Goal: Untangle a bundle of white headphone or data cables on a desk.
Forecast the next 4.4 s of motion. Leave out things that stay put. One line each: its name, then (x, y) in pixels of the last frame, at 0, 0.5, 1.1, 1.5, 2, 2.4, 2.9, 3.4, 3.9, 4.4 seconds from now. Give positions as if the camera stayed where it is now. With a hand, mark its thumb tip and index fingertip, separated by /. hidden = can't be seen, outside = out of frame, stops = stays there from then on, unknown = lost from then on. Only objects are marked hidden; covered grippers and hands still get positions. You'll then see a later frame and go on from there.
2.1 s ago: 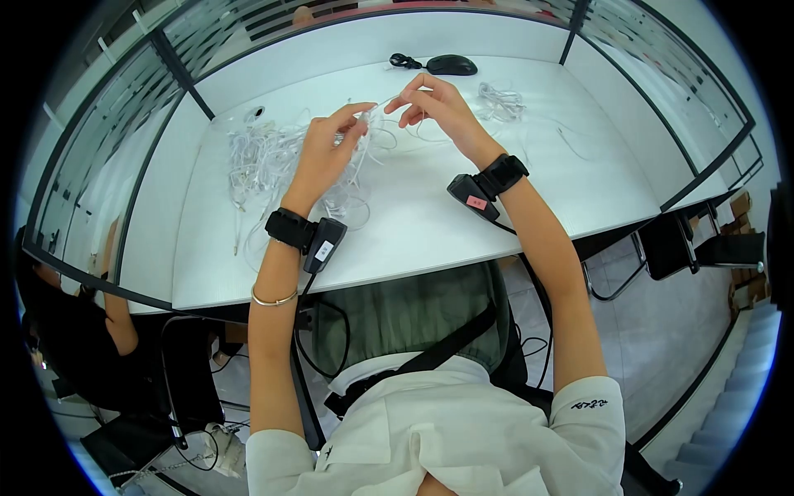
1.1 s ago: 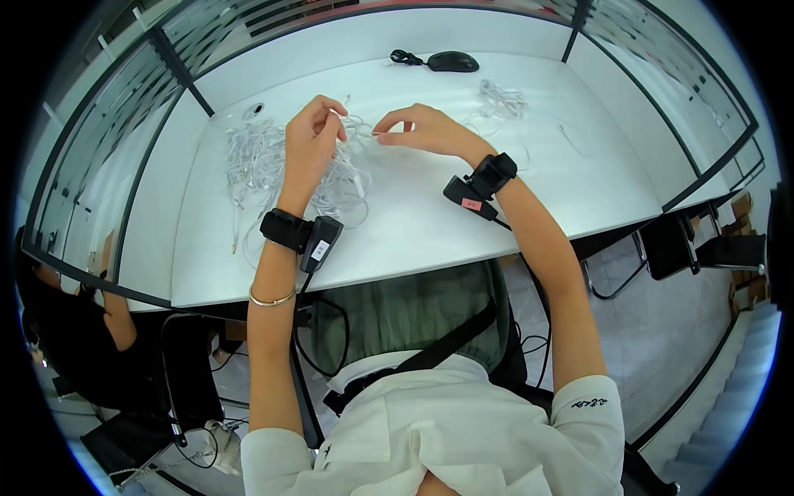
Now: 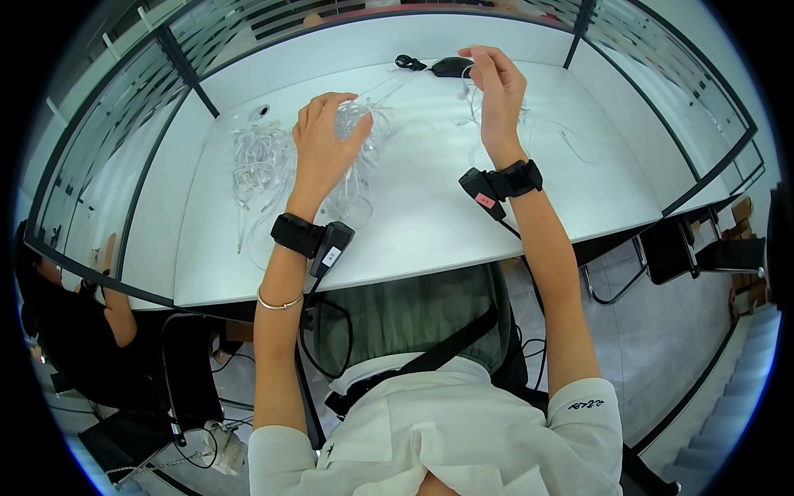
large tangle of white earphone cables: (344, 161) (340, 157) (328, 143) (352, 168) (362, 154) (380, 154) (383, 164) (380, 165) (376, 161) (372, 160)
white wired earphones: (466, 74) (436, 94) (455, 85) (452, 83) (481, 77) (482, 76) (479, 78) (475, 79) (480, 72) (487, 80)
left hand: (363, 121)/(355, 100) (323, 104)/(313, 116) (247, 95)/(264, 102) (350, 122)/(344, 131) (354, 118)/(343, 113) (361, 125)/(352, 110) (372, 137)/(360, 128) (361, 137)/(360, 124) (353, 130)/(352, 115) (358, 125)/(357, 123)
right hand: (478, 50)/(462, 57) (436, 74)/(427, 84) (462, 59)/(450, 68) (463, 58)/(447, 66) (496, 48)/(479, 51) (500, 46)/(484, 51) (491, 49)/(474, 54) (487, 51)/(473, 58) (493, 52)/(479, 60) (495, 63)/(483, 69)

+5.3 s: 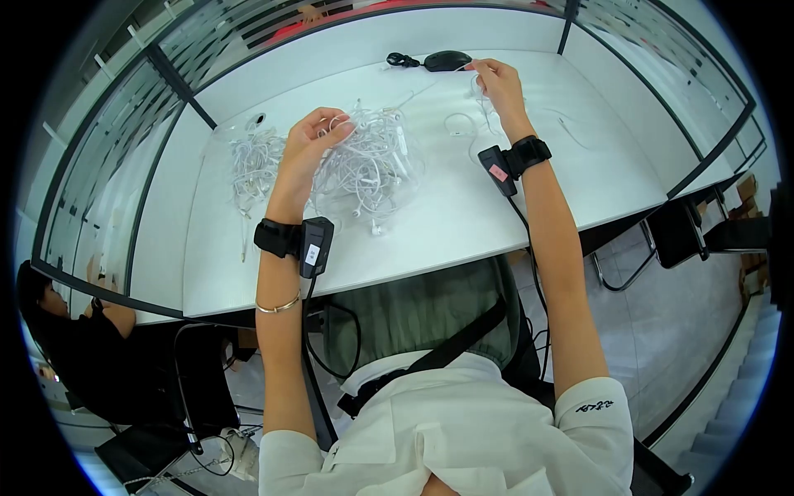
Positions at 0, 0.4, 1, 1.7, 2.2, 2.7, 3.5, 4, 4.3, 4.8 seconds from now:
large tangle of white earphone cables: (365, 162) (363, 159) (369, 162) (372, 173) (365, 161) (354, 160) (328, 154) stops
white wired earphones: (471, 82) (456, 89) (469, 72) (467, 97) (505, 68) (513, 71) (508, 67) (469, 28) (405, 125) (429, 178)
left hand: (350, 125)/(347, 119) (342, 123)/(340, 115) (349, 127)/(350, 116) (369, 152)/(369, 128) (350, 123)/(352, 123) (320, 130)/(333, 117) (281, 127)/(287, 116) (331, 102)/(330, 74) (415, 140)/(426, 130) (320, 125)/(333, 133)
right hand: (474, 62)/(465, 70) (455, 66)/(447, 76) (480, 46)/(467, 53) (460, 74)/(459, 83) (524, 38)/(509, 41) (527, 44)/(511, 47) (521, 17)/(506, 25) outside (409, 82)/(410, 99) (409, 128)/(390, 85)

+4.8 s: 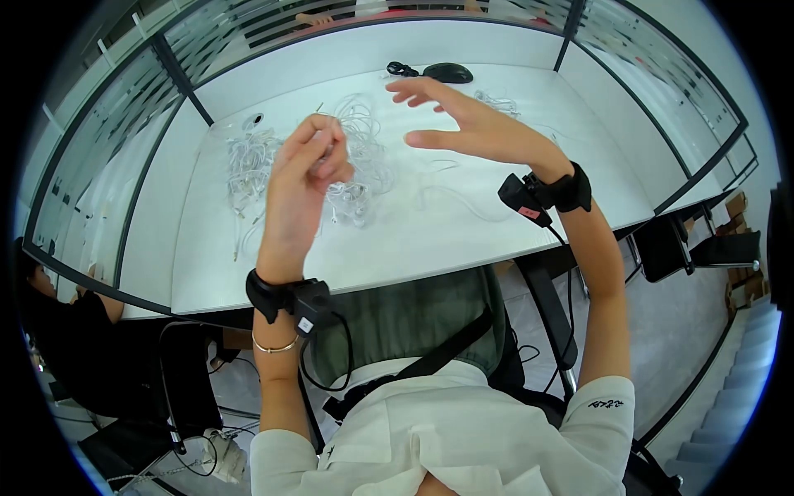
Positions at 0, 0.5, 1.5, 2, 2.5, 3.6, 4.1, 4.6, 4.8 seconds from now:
white wired earphones: (428, 188) (401, 215) (444, 83) (412, 79) (430, 126) (408, 218) (399, 222) (344, 138) (329, 120)
left hand: (327, 131)/(339, 140) (231, 143)/(252, 131) (250, 201)/(258, 211) (159, 227)/(157, 236) (185, 224)/(185, 222) (381, 157)/(400, 180) (368, 195)/(366, 221) (209, 135)/(207, 170) (144, 140)/(149, 163)
right hand: (411, 140)/(395, 97) (418, 239)/(404, 219) (551, 57)/(558, 63) (594, 104)/(597, 110) (572, 134)/(579, 128) (400, 176)/(401, 165) (384, 219)/(382, 207) (411, 157)/(436, 168) (426, 137)/(453, 160)

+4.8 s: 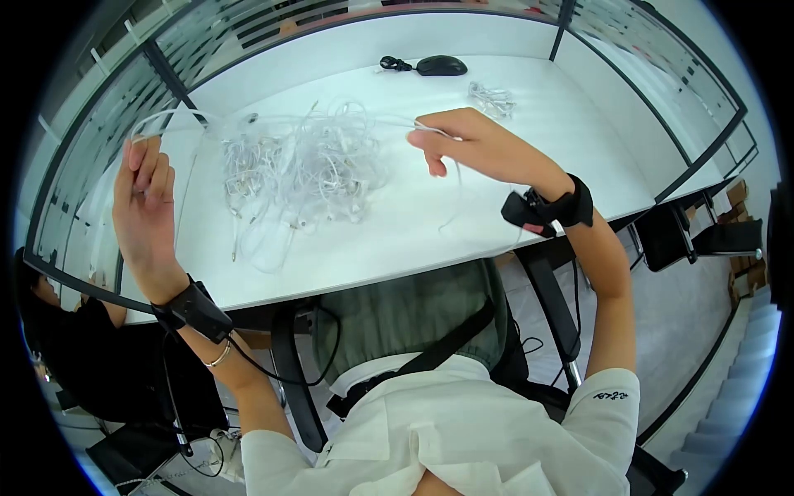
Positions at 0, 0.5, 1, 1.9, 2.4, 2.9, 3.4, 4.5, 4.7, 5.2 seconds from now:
white wired earphones: (316, 117) (357, 78) (402, 94) (426, 114) (407, 116) (418, 136) (421, 141) (361, 184) (358, 171) (377, 134)
left hand: (136, 146)/(142, 169) (336, 119)/(346, 145) (373, 136)/(387, 163) (329, 196)/(324, 208) (328, 188)/(326, 211) (354, 200)/(348, 199) (356, 218)/(344, 221) (312, 184)/(297, 192) (294, 186)/(283, 201) (346, 229)/(348, 185)
right hand: (416, 129)/(445, 152) outside/(428, 51) outside/(450, 19) (528, 46)/(527, 73) (489, 24)/(496, 48) (493, 22)/(515, 55) (501, 25)/(522, 59) (392, 169)/(419, 210) (411, 156)/(446, 190) (418, 111)/(460, 153)

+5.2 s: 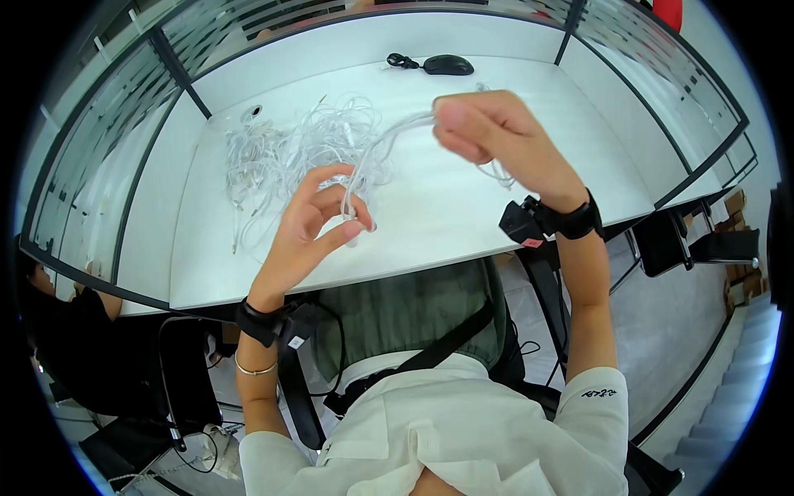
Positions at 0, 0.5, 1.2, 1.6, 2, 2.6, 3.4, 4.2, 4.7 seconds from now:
white wired earphones: (395, 129) (408, 140) (410, 145) (376, 164) (371, 150) (361, 91) (360, 135) (394, 181) (362, 147)
left hand: (357, 223)/(359, 179) (359, 167)/(359, 107) (379, 176)/(383, 216) (298, 158)/(283, 200) (284, 157)/(283, 198) (321, 139)/(319, 175) (350, 131)/(374, 139) (407, 190)/(419, 180) (370, 141)/(376, 155)
right hand: (441, 108)/(477, 151) (425, 117)/(465, 144) (444, 106)/(482, 131) (442, 161)/(445, 187) (439, 150)/(441, 180) (413, 110)/(413, 149) (398, 188)/(390, 169) (395, 145)/(389, 121) (394, 168)/(381, 149)

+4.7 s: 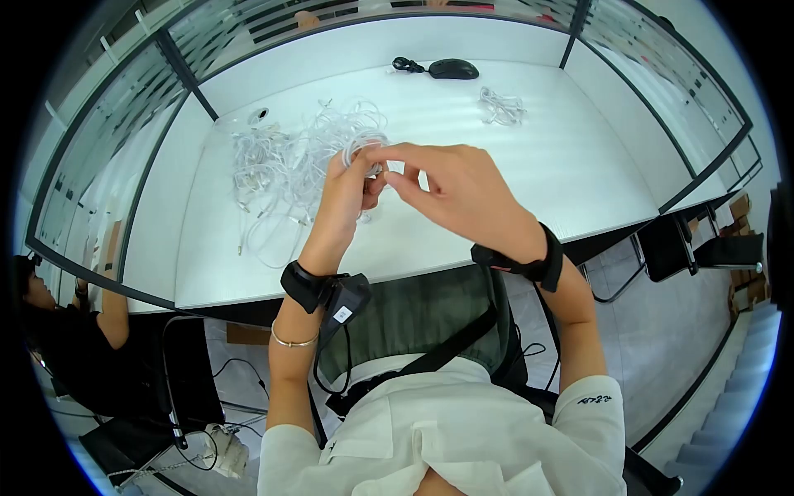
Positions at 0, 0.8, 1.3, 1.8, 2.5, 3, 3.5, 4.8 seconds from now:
white wired earphones: (367, 151) (380, 146) (384, 148) (388, 169) (413, 129) (418, 126) (386, 123) (407, 153)
left hand: (375, 145)/(381, 159) (382, 148)/(398, 160) (369, 126)/(384, 153) (372, 138)/(386, 155) (413, 157)/(420, 168) (402, 163)/(393, 196) (376, 136)/(395, 142) (415, 163)/(405, 159)
right hand: (398, 172)/(386, 153) (389, 145)/(391, 133) (403, 163)/(405, 151) (411, 176)/(406, 170) (439, 99)/(433, 108) (452, 83)/(450, 95) (416, 137)/(417, 132) (408, 167)/(407, 146)

